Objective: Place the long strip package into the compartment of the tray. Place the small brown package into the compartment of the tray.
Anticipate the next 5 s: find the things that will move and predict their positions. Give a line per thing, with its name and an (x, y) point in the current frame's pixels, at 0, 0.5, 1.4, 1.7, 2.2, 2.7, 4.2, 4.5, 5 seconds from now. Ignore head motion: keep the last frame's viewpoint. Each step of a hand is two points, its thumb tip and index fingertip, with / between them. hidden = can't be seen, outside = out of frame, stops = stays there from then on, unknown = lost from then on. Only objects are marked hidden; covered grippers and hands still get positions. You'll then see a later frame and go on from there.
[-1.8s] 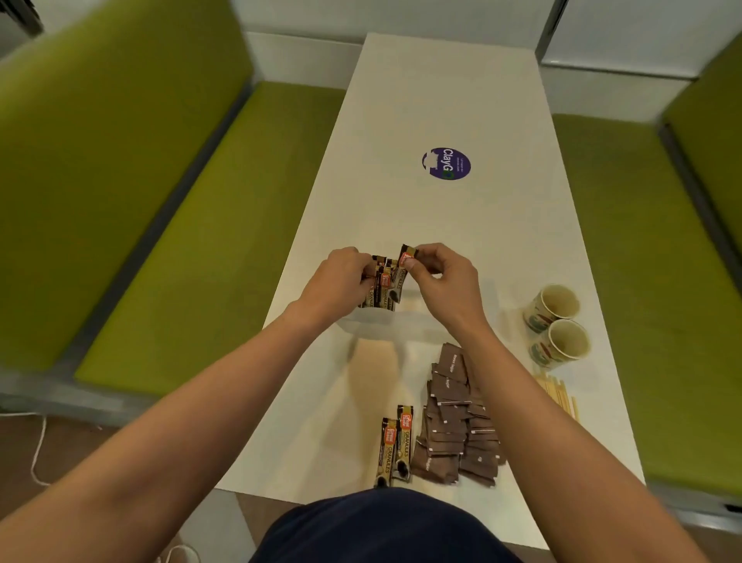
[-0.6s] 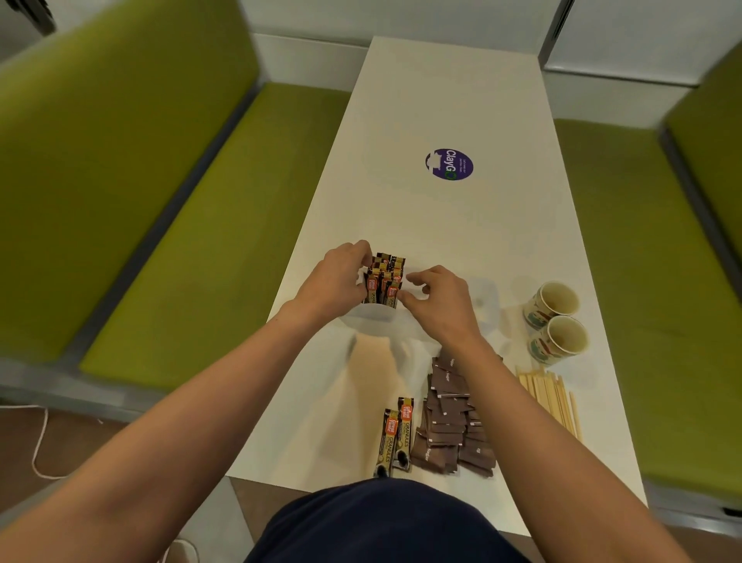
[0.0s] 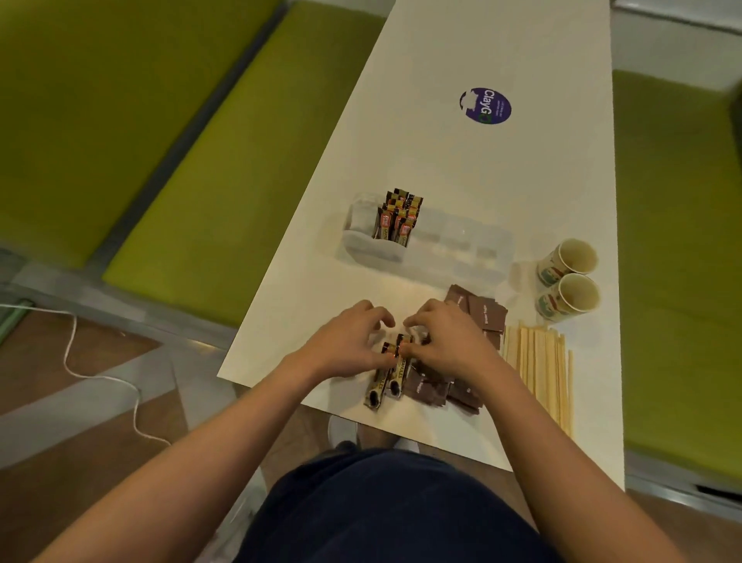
black and gold strip package: (380, 376) (366, 347) (386, 219) (385, 228) (388, 226) (384, 226) stops
black and gold strip package: (399, 366) (400, 345) (416, 225) (409, 220) (404, 226) (402, 227) (395, 231) stops
small brown packet: (459, 300) (459, 300) hidden hidden hidden hidden (452, 283) (446, 224) (435, 240)
small brown packet: (488, 315) (488, 315) (488, 315) (488, 315) (488, 315) (488, 315) (477, 308) (478, 298) (494, 246)
left hand: (399, 359)/(394, 324) (378, 339)/(372, 315) (392, 195)/(399, 190) (388, 214)/(399, 211) (391, 213)/(392, 215) (374, 236)/(380, 228) (448, 285)/(443, 281) (436, 225)/(437, 219) (430, 221)/(420, 231)
right hand: (397, 344)/(402, 320) (393, 346)/(397, 306) (427, 222)/(426, 210) (425, 211)/(420, 198) (405, 224)/(405, 210) (399, 232)/(411, 207) (485, 315)/(472, 300) (492, 306)/(481, 293) (507, 252)/(504, 241)

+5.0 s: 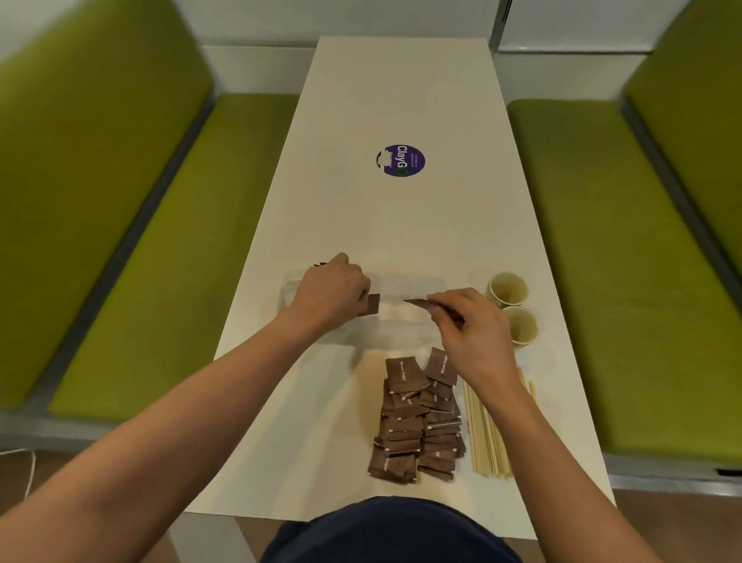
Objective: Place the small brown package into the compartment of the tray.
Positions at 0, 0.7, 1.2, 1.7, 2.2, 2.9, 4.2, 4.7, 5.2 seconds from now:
small brown packet: (421, 303) (396, 281) (395, 301) (395, 307) (395, 307) (395, 307) hidden hidden hidden
small brown packet: (405, 374) (405, 374) (405, 374) (405, 374) (406, 378) (366, 282) (366, 307) stops
small brown packet: (442, 367) (442, 367) (442, 367) (442, 367) (439, 370) (437, 325) (396, 308) stops
small brown packet: hidden hidden hidden hidden hidden (410, 377) (410, 377) (408, 377) (368, 281)
small brown packet: hidden hidden hidden hidden hidden (441, 377) (441, 377) (434, 370) (434, 338)
left hand: (359, 288)/(353, 298) (353, 296)/(348, 294) (347, 276)/(352, 273) (392, 347)/(390, 337) (409, 393)/(407, 376) (355, 270)/(351, 269) (409, 369)/(404, 354) (408, 381)/(416, 373) (351, 271)/(358, 269)
right hand: (434, 305)/(429, 296) (405, 265)/(400, 266) (400, 284)/(397, 284) (425, 309)/(418, 299) (438, 384)/(433, 377) (457, 326)/(452, 321) (428, 332)/(419, 318) (434, 387)/(431, 375) (452, 339)/(447, 333)

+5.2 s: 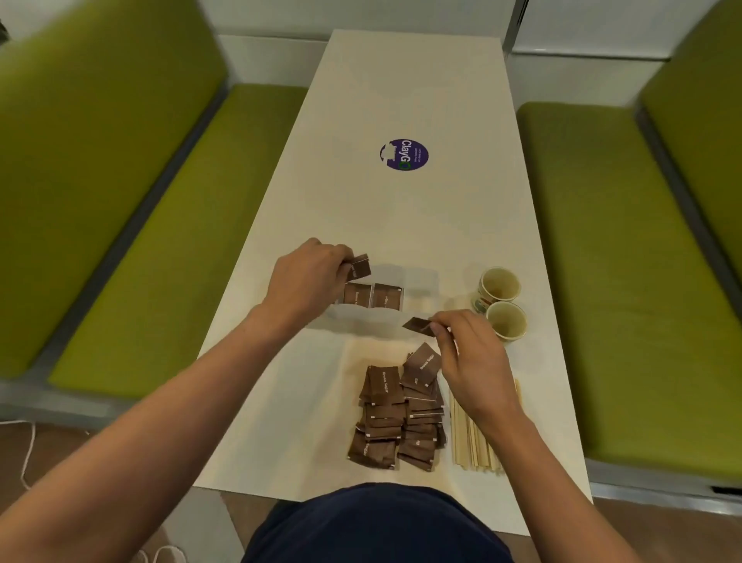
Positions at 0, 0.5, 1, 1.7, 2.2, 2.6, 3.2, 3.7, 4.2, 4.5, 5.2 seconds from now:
small brown packet: (358, 267) (361, 295) (356, 297) (356, 297) (356, 297) hidden hidden hidden hidden hidden hidden
small brown packet: (420, 326) (410, 285) (382, 296) (384, 297) (384, 297) (384, 297) (384, 297) hidden hidden hidden hidden
small brown packet: (384, 383) (384, 383) (384, 383) (388, 386) (388, 386) (360, 295) stops
small brown packet: (424, 362) (424, 362) (424, 362) (421, 363) (412, 367) (436, 332) (409, 279) (380, 295) stops
left hand: (342, 256)/(350, 256) (332, 290)/(336, 294) (346, 285)/(347, 274) (398, 403)/(395, 375) (389, 396)/(388, 384) (363, 284)/(365, 285) (332, 292)/(336, 294) (338, 302)/(337, 297) (382, 361)/(382, 342) (389, 403)/(385, 373) (376, 370)/(380, 363)
right hand: (437, 328)/(433, 323) (429, 274)/(424, 273) (389, 279)/(389, 274) (413, 375)/(421, 347) (425, 364)/(422, 364) (455, 343)/(450, 330) (424, 276)/(420, 274) (390, 277)/(387, 279) (421, 330)/(411, 323) (407, 372)/(415, 341) (427, 336)/(428, 339)

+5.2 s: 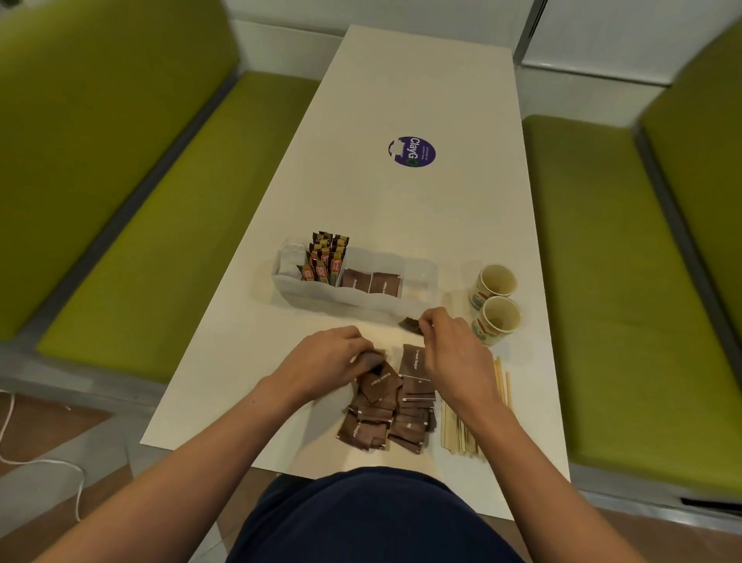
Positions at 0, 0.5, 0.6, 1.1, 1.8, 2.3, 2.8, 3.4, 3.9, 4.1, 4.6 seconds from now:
small brown packet: (370, 358) (358, 275) (362, 281) (357, 280) (357, 280) (357, 280) (357, 280) (357, 280) (357, 280) (357, 280) hidden
small brown packet: (412, 325) (421, 297) (421, 296) (383, 279) stops
small brown packet: (380, 382) (380, 382) (380, 382) (380, 382) (380, 382) (384, 379) (387, 368) (389, 360) (376, 353) (372, 312) (363, 282)
small brown packet: (415, 361) (415, 361) (415, 361) (415, 361) (415, 361) (410, 359) (410, 357) (409, 352) (407, 357) (409, 342) (409, 280)
left hand: (374, 352)/(378, 347) (347, 257)/(342, 266) (345, 269)/(341, 276) (346, 268)/(343, 267) (388, 356)/(384, 343) (384, 401)/(390, 371) (372, 384)/(382, 371) (372, 379)/(395, 364) (364, 372)/(376, 363) (361, 310)/(364, 304) (351, 272)/(354, 273)
right hand: (426, 322)/(426, 326) (439, 305)/(434, 293) (440, 297)/(435, 289) (398, 262)/(397, 266) (407, 325)/(401, 317) (407, 369)/(409, 365) (423, 367)/(407, 352) (421, 354)/(413, 335) (419, 358)/(411, 344) (417, 348)/(411, 336) (424, 279)/(420, 273)

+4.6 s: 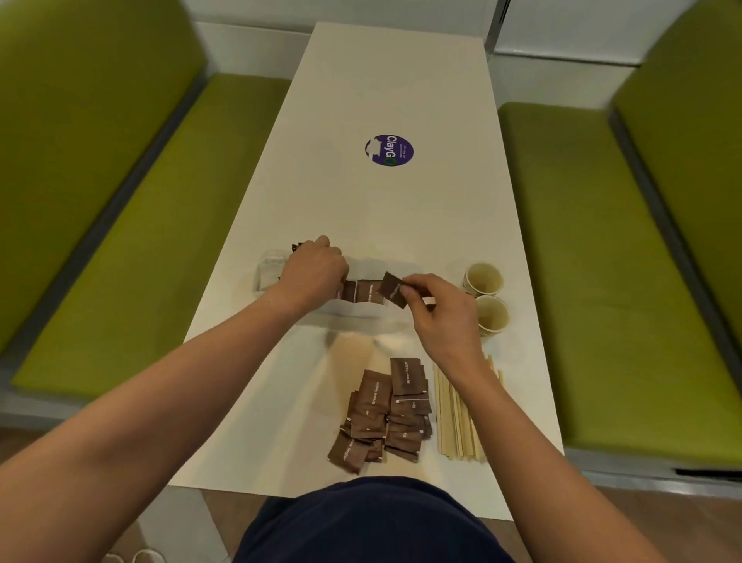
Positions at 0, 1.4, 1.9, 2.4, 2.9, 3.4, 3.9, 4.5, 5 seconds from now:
small brown packet: (393, 289) (372, 291) (372, 291) (372, 291) hidden hidden hidden hidden hidden
small brown packet: (374, 390) (373, 388) (346, 289) (347, 289) (346, 285) (342, 287) (342, 287) (342, 287) hidden
small brown packet: (407, 375) (404, 375) (408, 332) (391, 286) (367, 290) stops
small brown packet: hidden hidden (354, 378) (354, 378) (354, 378) (354, 378) (361, 376) (346, 315) (345, 286)
small brown packet: hidden hidden (408, 380) (408, 380) (408, 380) (408, 380) (400, 379) (396, 350) (401, 304)
left hand: (335, 282)/(337, 282) (380, 399)/(371, 370) (338, 281)/(343, 275) (335, 273)/(334, 272) (335, 275)/(329, 266) (358, 342)/(358, 327) (355, 386)/(363, 369) (343, 316)/(345, 305) (327, 271)/(332, 275)
right hand: (408, 286)/(404, 279) (404, 385)/(403, 361) (418, 342)/(410, 321) (406, 284)/(402, 278) (374, 274)/(375, 274) (391, 325)/(384, 316) (398, 394)/(398, 374) (409, 344)/(406, 346) (417, 301)/(414, 295)

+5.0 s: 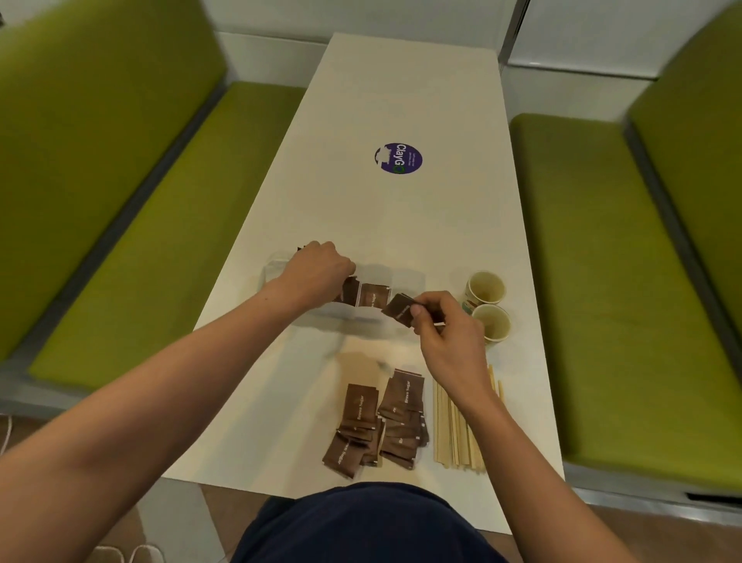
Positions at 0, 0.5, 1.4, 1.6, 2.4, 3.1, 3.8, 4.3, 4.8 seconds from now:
small brown packet: (401, 309) (373, 292) (375, 297) (375, 297) (375, 297) (375, 297) hidden hidden hidden
small brown packet: (361, 403) (361, 403) (363, 411) (365, 407) (344, 271) (350, 291) stops
small brown packet: (407, 389) (407, 389) (405, 392) (399, 395) (408, 345) (387, 272) (374, 296) stops
small brown packet: hidden hidden hidden hidden (359, 415) (359, 415) (359, 415) (361, 417) (364, 400)
left hand: (331, 274)/(335, 279) (324, 274)/(331, 270) (373, 433)/(377, 403) (367, 430)/(374, 406) (334, 261)/(340, 260) (337, 273)/(348, 274) (336, 302)/(344, 295) (371, 397)/(371, 389) (360, 404)/(367, 394)
right hand: (417, 307)/(414, 300) (387, 278)/(384, 279) (400, 401)/(405, 364) (399, 407)/(399, 380) (418, 354)/(411, 333) (403, 265)/(398, 263) (387, 295)/(388, 282) (390, 393)/(391, 373) (395, 390)/(386, 373)

